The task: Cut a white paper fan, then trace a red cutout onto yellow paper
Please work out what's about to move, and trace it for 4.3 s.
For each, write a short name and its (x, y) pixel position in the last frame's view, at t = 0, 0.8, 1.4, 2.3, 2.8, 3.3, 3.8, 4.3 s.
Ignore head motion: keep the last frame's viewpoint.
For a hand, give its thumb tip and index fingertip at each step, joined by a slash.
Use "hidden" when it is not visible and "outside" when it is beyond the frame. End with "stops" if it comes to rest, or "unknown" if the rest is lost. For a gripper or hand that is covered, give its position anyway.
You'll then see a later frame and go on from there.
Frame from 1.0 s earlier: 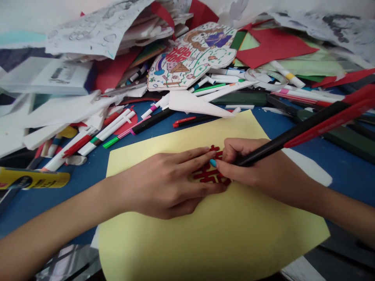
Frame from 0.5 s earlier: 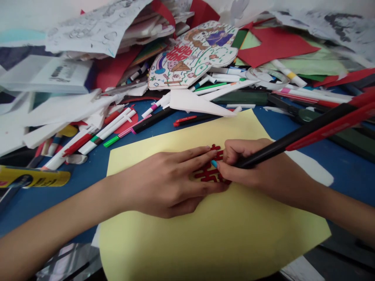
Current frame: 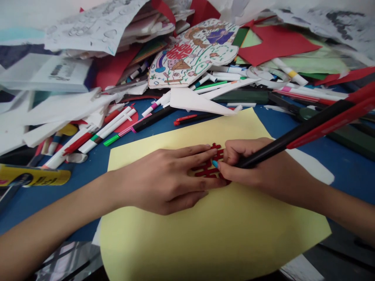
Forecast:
black and red pen: (303, 132) (307, 135) (301, 140) (309, 146) (306, 147) (312, 139) (299, 74) (286, 123)
left hand: (202, 193)/(223, 182) (202, 187)/(220, 176) (200, 184)/(217, 175) (200, 184)/(219, 173) (200, 183)/(218, 172) (197, 184)/(220, 168) (194, 187)/(223, 182) (193, 188)/(222, 182)
right hand: (219, 164)/(243, 167) (220, 164)/(247, 168) (218, 170)/(248, 171) (223, 169)/(252, 173) (223, 167)/(254, 172) (238, 150)/(272, 162) (217, 135)/(241, 139) (214, 152)/(235, 156)

